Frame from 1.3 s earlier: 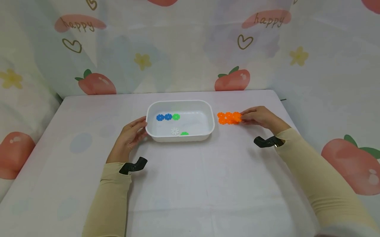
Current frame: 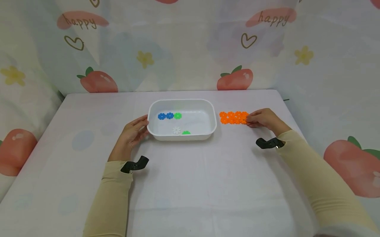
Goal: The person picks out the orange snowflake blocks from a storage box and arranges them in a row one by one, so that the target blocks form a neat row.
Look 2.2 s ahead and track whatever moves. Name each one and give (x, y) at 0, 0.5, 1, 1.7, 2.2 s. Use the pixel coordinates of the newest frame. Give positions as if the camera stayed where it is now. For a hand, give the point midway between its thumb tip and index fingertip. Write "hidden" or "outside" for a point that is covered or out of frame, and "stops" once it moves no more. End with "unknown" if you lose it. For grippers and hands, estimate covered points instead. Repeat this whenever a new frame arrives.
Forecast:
left hand: (156, 118) (156, 118) (156, 118) (151, 116) (147, 101)
right hand: (253, 119) (253, 119) (254, 119) (254, 116) (249, 102)

